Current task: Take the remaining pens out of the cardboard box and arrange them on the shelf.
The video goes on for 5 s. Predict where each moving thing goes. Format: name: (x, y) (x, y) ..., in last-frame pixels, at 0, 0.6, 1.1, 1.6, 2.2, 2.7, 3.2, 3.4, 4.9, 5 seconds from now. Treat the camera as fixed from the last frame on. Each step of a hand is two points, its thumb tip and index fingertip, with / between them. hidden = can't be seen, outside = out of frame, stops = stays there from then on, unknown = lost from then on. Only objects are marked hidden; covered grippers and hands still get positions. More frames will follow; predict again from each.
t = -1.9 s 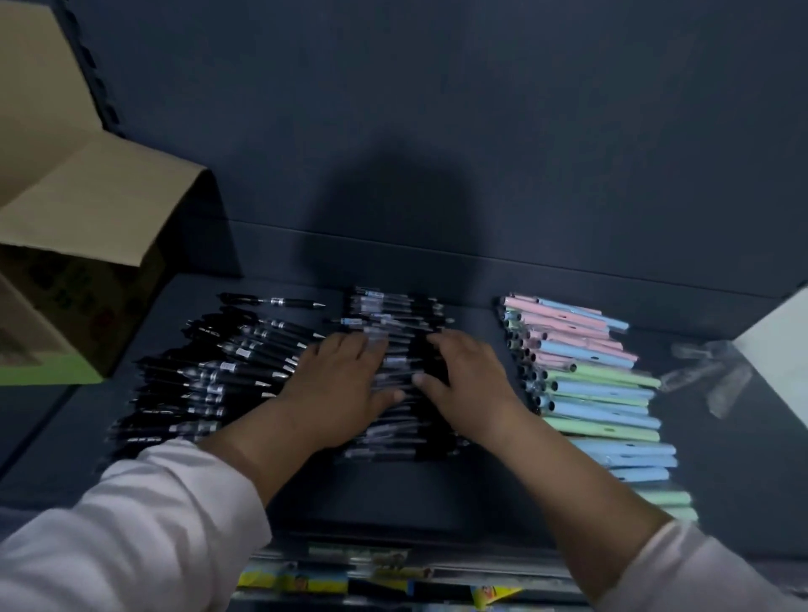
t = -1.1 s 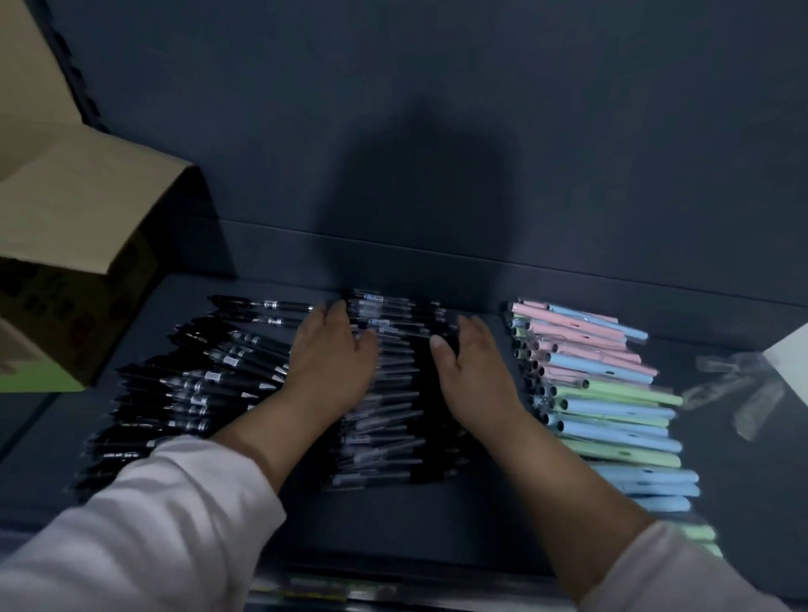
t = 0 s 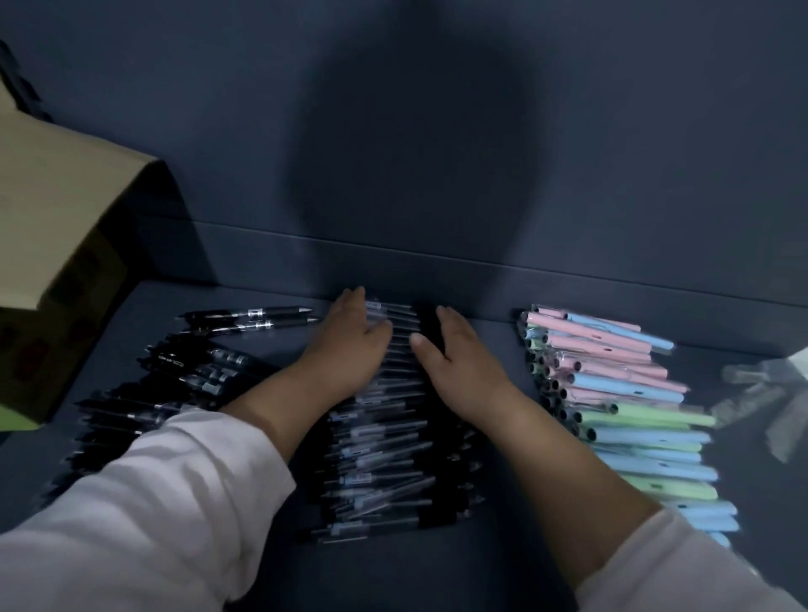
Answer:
bunch of black retractable pens: (177, 391) (177, 391) (177, 391) (177, 391) (226, 417) (230, 417) (232, 415) (237, 414) (242, 425) (243, 423)
left hand: (388, 317)/(359, 282) (375, 397)/(361, 345) (373, 433)/(364, 372) (388, 434)/(378, 374) (156, 517)/(164, 381) (147, 495)/(167, 371) (185, 454)/(181, 346) (208, 467)/(204, 358) (230, 314)/(233, 279) (232, 317)/(233, 287)
right hand: (410, 335)/(438, 305) (413, 412)/(429, 361) (410, 457)/(436, 397) (401, 426)/(409, 375) (243, 338)/(248, 299) (194, 376)/(221, 321) (177, 400)/(191, 333) (233, 351)/(251, 298) (235, 364)/(242, 318) (244, 360)/(252, 316)

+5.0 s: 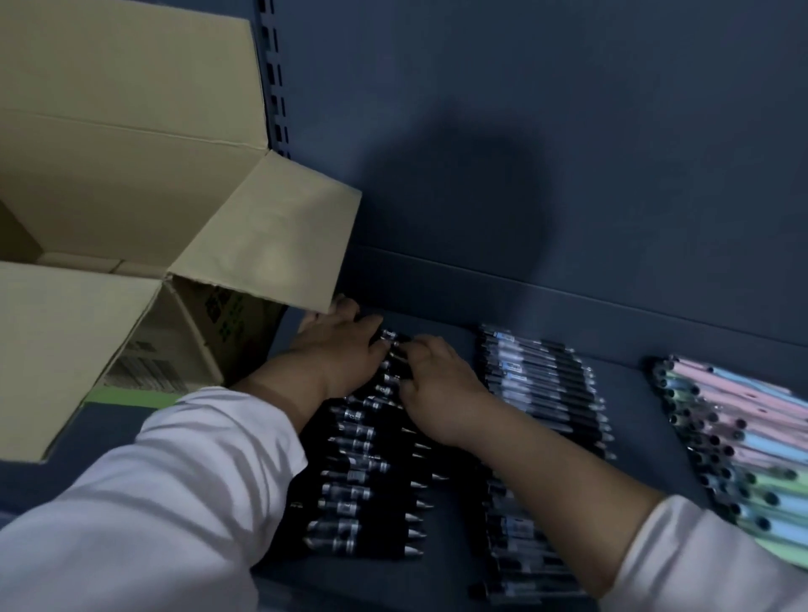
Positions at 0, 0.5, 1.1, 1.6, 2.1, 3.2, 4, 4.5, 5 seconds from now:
bunch of clear-barrel black gel pens: (545, 439) (545, 439) (545, 439) (545, 439) (546, 456) (538, 468) stops
left hand: (386, 335)/(379, 307) (382, 337)/(369, 297) (350, 379)/(333, 326) (367, 493)/(354, 387) (359, 537)/(386, 442) (376, 385)/(382, 344) (417, 510)/(404, 394) (405, 545)/(401, 413) (410, 483)/(402, 382)
right hand: (400, 377)/(401, 336) (401, 358)/(426, 323) (388, 391)/(420, 352) (387, 442)/(425, 386) (457, 465)/(490, 412) (373, 406)/(388, 358) (382, 363)/(393, 324) (382, 377)/(388, 336) (439, 368)/(448, 327)

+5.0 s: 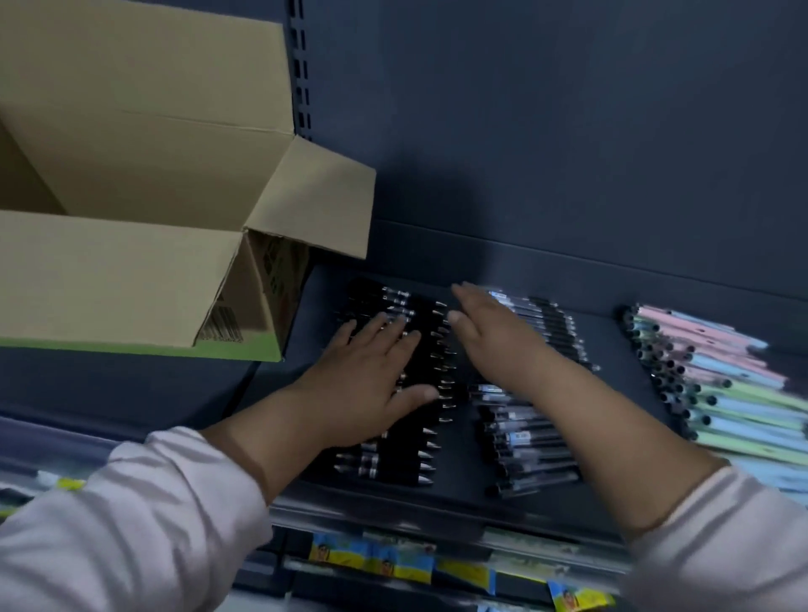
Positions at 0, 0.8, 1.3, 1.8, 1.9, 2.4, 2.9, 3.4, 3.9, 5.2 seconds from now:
bunch of clear-barrel black gel pens: (537, 391) (530, 387) (553, 396) (557, 393) (559, 394) (554, 392) (542, 391) (536, 374) stops
bunch of black retractable pens: (394, 379) (384, 381) (363, 369) stops
bunch of pastel pens: (726, 394) (726, 394) (726, 394) (726, 394) (726, 394) (726, 394) (726, 394) (739, 430) (720, 426) (745, 429)
left hand: (434, 390)/(418, 325) (452, 321)/(430, 286) (538, 379)/(504, 335) (543, 395)/(497, 354) (546, 396)/(502, 351) (548, 398)/(513, 351) (538, 382)/(497, 343) (763, 387)/(705, 335) (743, 356)/(670, 322) (765, 393)/(726, 338)
right hand: (448, 312)/(452, 281) (533, 365)/(540, 329) (576, 383)/(585, 348) (576, 408)/(587, 370) (580, 408)/(590, 372) (578, 420)/(588, 384) (572, 385)/(583, 356) outside/(805, 363) (789, 375)/(777, 363) (769, 391)/(748, 348)

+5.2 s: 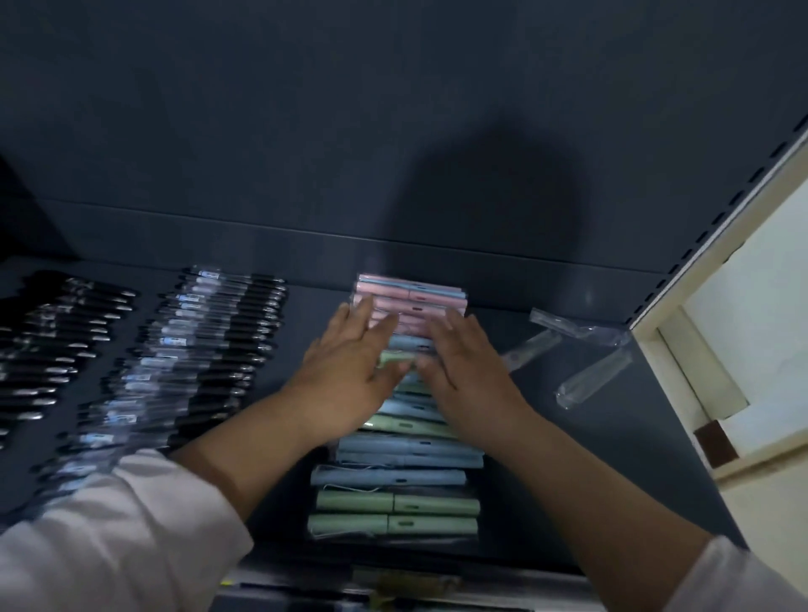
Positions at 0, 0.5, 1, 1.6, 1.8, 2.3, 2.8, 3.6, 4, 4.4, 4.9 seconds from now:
clear plastic wrappers: (571, 353) (563, 355) (548, 344) (531, 278) (398, 264) outside outside hidden hidden hidden hidden
left hand: (408, 357)/(394, 301) (518, 341)/(506, 320) (522, 356)/(524, 353) (504, 321)/(507, 288) (369, 321)/(372, 294) outside outside outside outside outside outside
right hand: (415, 354)/(428, 310) (592, 368)/(574, 315) (566, 364)/(572, 320) (534, 306)/(538, 330) (380, 307)/(393, 326) outside outside unknown

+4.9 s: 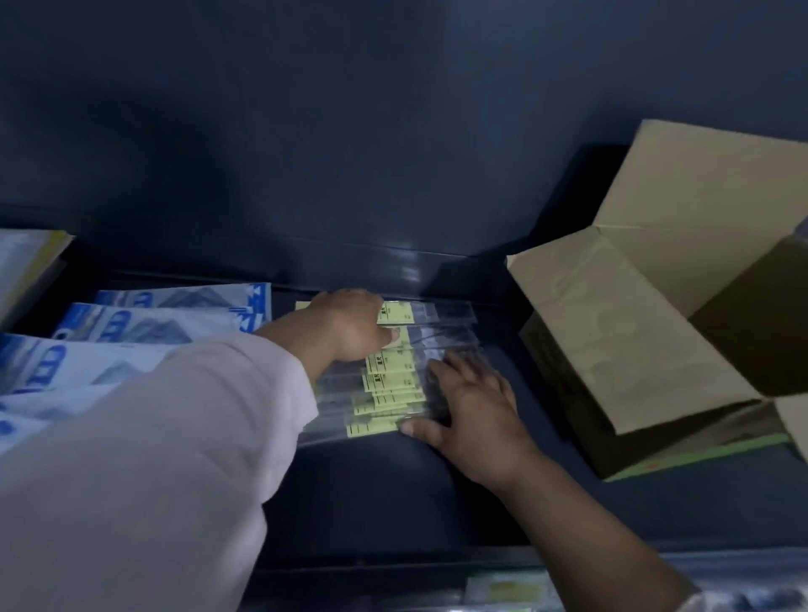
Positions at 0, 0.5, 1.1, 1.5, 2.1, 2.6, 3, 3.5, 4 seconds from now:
bunch of clear rulers with yellow labels: (391, 372) (390, 380) (399, 392) (402, 372) (402, 389) (379, 405) (373, 409) (356, 402) (375, 393)
left hand: (399, 329)/(380, 290) (392, 430)/(383, 332) (381, 438)/(396, 366) (406, 399)/(398, 349) (411, 414)/(416, 346) (401, 432)/(401, 382) (403, 422)/(395, 391) (393, 409)/(410, 389) (403, 409)/(386, 374)
right hand: (400, 419)/(429, 346) (405, 423)/(438, 360) (430, 427)/(489, 327) (455, 400)/(498, 350) (491, 336)/(492, 344) (507, 399)/(501, 374) (501, 398)/(499, 386) (477, 393)/(467, 385) (494, 388)/(481, 387)

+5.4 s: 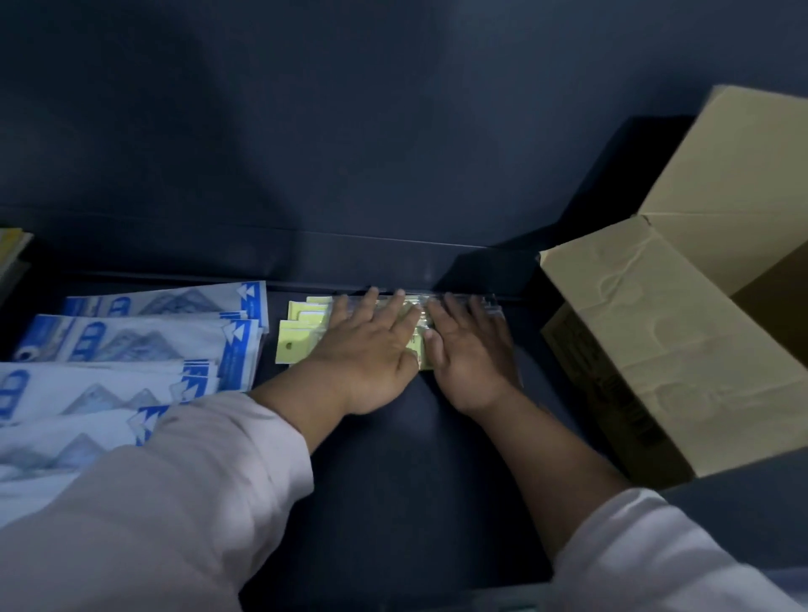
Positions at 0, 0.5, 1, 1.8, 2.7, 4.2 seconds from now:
bunch of clear rulers with yellow labels: (398, 332) (399, 353) (399, 356) (412, 347) stops
bunch of blue and white set square packs: (126, 379) (126, 379) (126, 379) (126, 379) (165, 407) (130, 446)
left hand: (413, 344)/(418, 295) (417, 367)/(405, 315) (407, 354)/(395, 305) (172, 471)/(164, 389) (113, 506)/(122, 386) (125, 560)/outside
right hand: (428, 326)/(428, 294) (431, 367)/(441, 324) (444, 353)/(448, 313) (268, 474)/(268, 411) (187, 308)/(221, 273) (128, 546)/(108, 459)

